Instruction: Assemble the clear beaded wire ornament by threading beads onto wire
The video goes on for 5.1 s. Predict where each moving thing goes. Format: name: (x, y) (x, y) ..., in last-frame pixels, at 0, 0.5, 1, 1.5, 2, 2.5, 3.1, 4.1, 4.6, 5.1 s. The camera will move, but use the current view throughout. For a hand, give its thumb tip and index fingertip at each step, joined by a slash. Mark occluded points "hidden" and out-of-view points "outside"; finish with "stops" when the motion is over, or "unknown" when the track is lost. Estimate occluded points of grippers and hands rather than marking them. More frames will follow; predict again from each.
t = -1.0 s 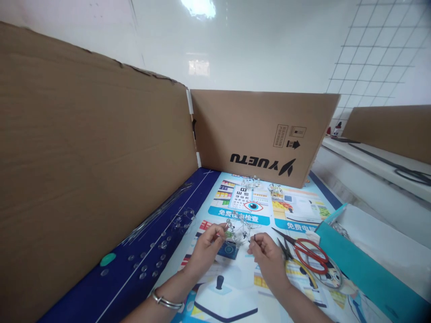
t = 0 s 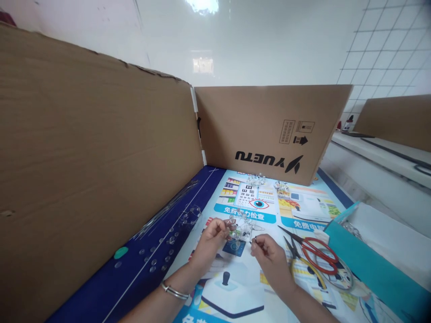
clear beaded wire ornament: (240, 230) (239, 230) (235, 227) (230, 223) (236, 230) (238, 232) (240, 230) (241, 230) (244, 235) (246, 236)
left hand: (230, 230)/(224, 233) (228, 230)/(221, 232) (223, 226)/(216, 229) (219, 224)/(214, 226) (223, 227)/(216, 230) (227, 232)/(220, 233) (227, 231)/(220, 233) (229, 229)/(223, 234) (232, 234)/(229, 239) (234, 238)/(233, 244)
right hand: (254, 244)/(254, 247) (251, 253)/(250, 256) (255, 240)/(255, 244) (247, 250)/(244, 251) (258, 236)/(256, 240) (254, 240)/(256, 245) (250, 245)/(253, 248) (268, 231)/(265, 236) (260, 239)/(262, 233) (263, 239)/(263, 243)

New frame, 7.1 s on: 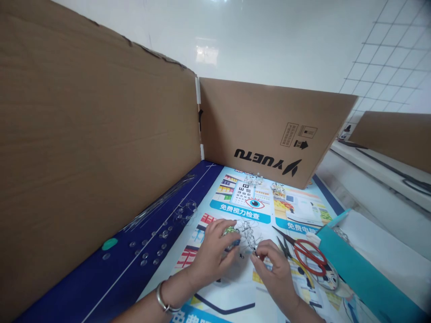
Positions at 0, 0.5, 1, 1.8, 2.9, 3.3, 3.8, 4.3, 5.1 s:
left hand: (233, 246)/(242, 238) (236, 247)/(241, 247) (236, 249)/(238, 254) (236, 247)/(241, 249) (238, 246)/(241, 241) (233, 243)/(237, 246) (226, 231)/(226, 233) (225, 230)/(224, 232) (230, 238)/(232, 238)
right hand: (256, 256)/(258, 261) (257, 254)/(260, 261) (255, 259)/(252, 262) (256, 257)/(256, 263) (266, 247)/(265, 250) (265, 247)/(264, 251) (253, 267)/(254, 272) (251, 270)/(252, 274) (256, 258)/(257, 264)

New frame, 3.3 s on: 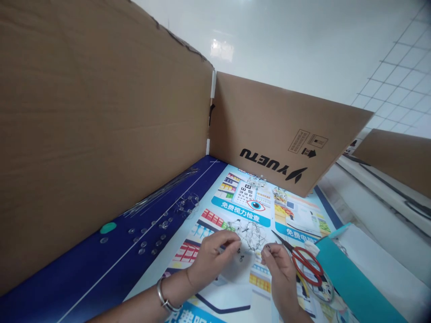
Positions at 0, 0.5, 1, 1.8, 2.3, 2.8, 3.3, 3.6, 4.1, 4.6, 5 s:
left hand: (237, 244)/(240, 247) (230, 231)/(230, 233) (229, 230)/(227, 231) (233, 238)/(234, 239) (232, 237)/(235, 231) (232, 237)/(233, 239) (230, 236)/(231, 238) (228, 234)/(229, 236) stops
right hand: (267, 252)/(265, 255) (254, 270)/(255, 276) (251, 273)/(253, 277) (257, 262)/(259, 268) (264, 250)/(264, 255) (262, 254)/(263, 259) (260, 258)/(261, 264) (258, 261)/(258, 267) stops

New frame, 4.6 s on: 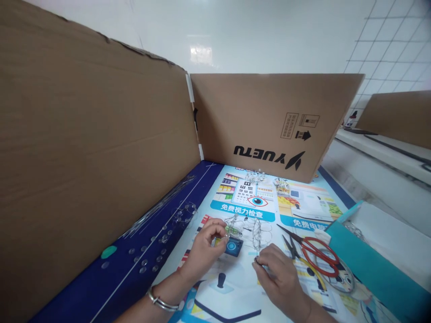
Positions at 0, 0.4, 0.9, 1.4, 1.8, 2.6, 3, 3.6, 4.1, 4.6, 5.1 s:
left hand: (224, 237)/(225, 238) (225, 238)/(226, 238) (225, 238)/(226, 239) (225, 239)/(227, 240) (226, 239)/(227, 240) (225, 241)/(228, 231) (223, 239)/(234, 237) (223, 242)/(237, 239) (232, 242)/(236, 230) (231, 240)/(233, 236) (239, 249)/(244, 245)

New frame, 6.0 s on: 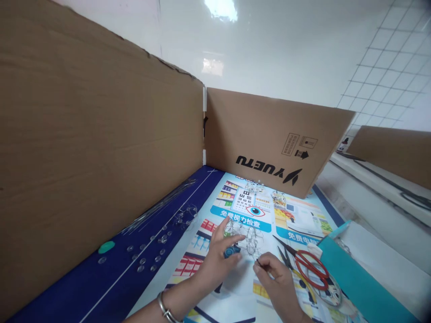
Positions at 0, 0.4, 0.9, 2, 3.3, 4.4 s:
left hand: (239, 252)/(244, 238) (239, 247)/(241, 249) (236, 253)/(238, 258) (232, 246)/(233, 260) (237, 255)/(244, 260) (236, 256)/(242, 260)
right hand: (256, 266)/(259, 272) (254, 265)/(257, 270) (258, 258)/(260, 263) (260, 258)/(264, 264) (257, 262)/(259, 268) (259, 258)/(259, 263)

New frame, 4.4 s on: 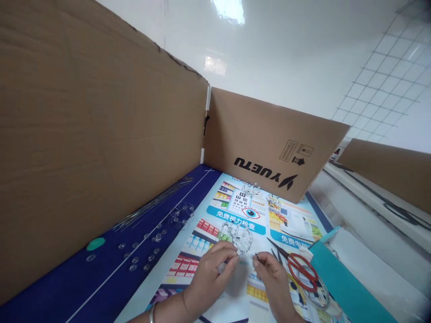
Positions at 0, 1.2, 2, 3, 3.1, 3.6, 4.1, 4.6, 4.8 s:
left hand: (234, 257)/(240, 262) (230, 249)/(232, 256) (230, 249)/(232, 256) (240, 265)/(243, 271) (240, 266)/(244, 270) (235, 267)/(239, 270) (236, 265)/(238, 270) stops
right hand: (255, 260)/(255, 264) (254, 263)/(255, 266) (253, 262)/(254, 266) (243, 267)/(241, 267) (243, 267)/(241, 266) (243, 271)/(237, 274) (243, 271)/(236, 275) (242, 270)/(238, 272) (242, 270)/(238, 270)

